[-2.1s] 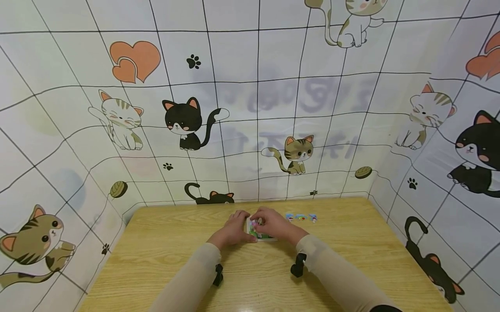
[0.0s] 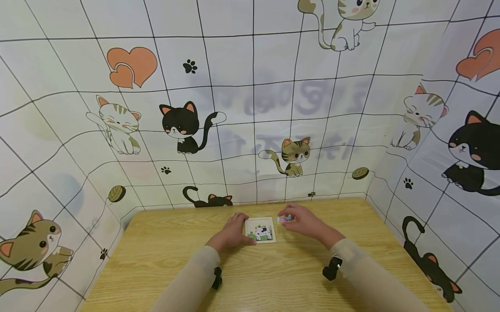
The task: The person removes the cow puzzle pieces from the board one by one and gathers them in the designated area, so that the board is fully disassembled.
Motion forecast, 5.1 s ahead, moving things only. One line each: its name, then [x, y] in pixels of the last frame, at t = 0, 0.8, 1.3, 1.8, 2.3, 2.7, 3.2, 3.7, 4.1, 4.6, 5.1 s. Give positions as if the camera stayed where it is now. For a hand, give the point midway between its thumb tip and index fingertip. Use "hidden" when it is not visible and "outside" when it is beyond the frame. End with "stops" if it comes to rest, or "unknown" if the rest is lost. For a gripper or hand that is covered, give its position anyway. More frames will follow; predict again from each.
pink cow face puzzle piece: [281, 219] [287, 220] [288, 225] [289, 226] [289, 227] [289, 228] hidden hidden hidden hidden hidden
right hand: [283, 220] [290, 221] [290, 226] [292, 228] [291, 229] [292, 229] [286, 228] [270, 230] [261, 230] stops

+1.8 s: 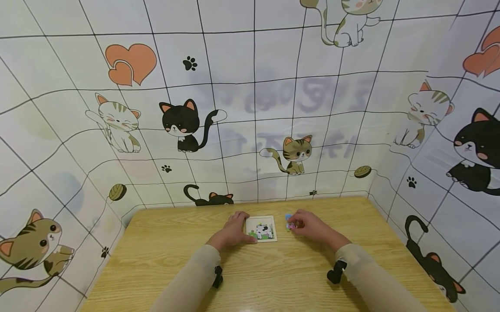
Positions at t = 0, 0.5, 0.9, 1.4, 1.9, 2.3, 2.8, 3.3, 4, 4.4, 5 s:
right hand: [293, 227] [292, 228] [293, 228] [288, 227] [271, 229] [262, 229] [259, 230] [260, 231] [260, 229] [263, 227] [263, 225]

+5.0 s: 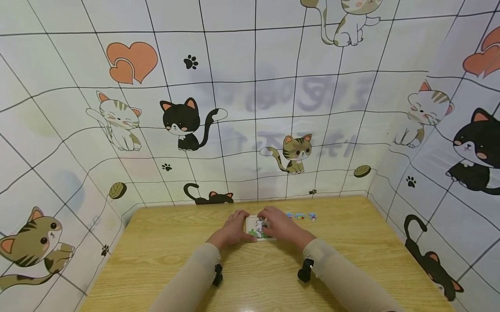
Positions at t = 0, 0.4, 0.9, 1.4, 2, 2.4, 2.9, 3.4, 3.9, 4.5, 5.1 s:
white cow body puzzle piece: [260, 224] [262, 223] [266, 222] [274, 222] [282, 221] [287, 221] [291, 222] [297, 223] [301, 224] stops
right hand: [263, 224] [265, 222] [269, 221] [278, 220] [286, 219] [290, 219] [296, 220] [301, 221] [304, 222] stops

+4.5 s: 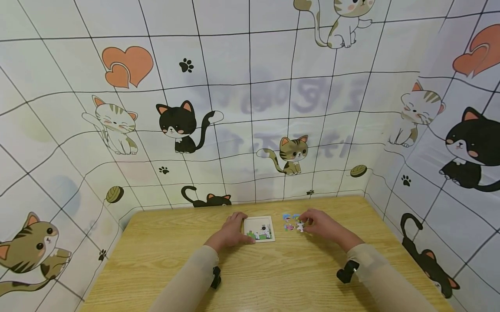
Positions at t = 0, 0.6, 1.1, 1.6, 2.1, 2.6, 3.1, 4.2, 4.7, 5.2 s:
right hand: [304, 226] [303, 226] [303, 227] [303, 227] [301, 226] [282, 225] [269, 228] stops

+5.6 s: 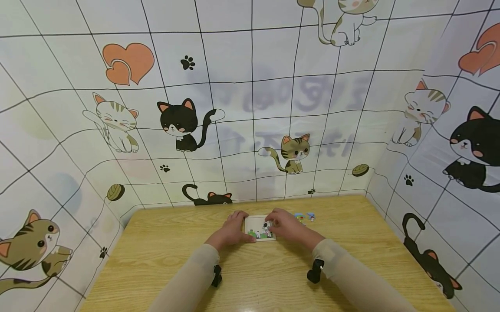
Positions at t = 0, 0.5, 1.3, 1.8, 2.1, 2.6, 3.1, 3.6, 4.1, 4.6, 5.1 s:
black-spotted cow puzzle piece: [267, 224] [270, 223] [282, 220] [287, 219] [290, 217] [296, 217] [301, 219] [307, 220] [312, 222] [313, 225] [314, 226]
right hand: [270, 226] [273, 224] [284, 220] [290, 219] [293, 219] [299, 218] [304, 219] [310, 220] [315, 223] [317, 226] [317, 227]

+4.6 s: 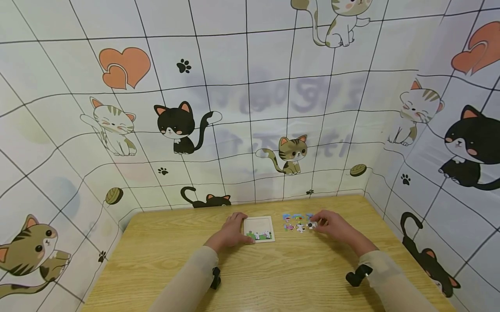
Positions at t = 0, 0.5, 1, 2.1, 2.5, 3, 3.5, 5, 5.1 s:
right hand: [315, 226] [316, 228] [316, 228] [311, 224] [294, 228] [263, 231] [253, 234] stops

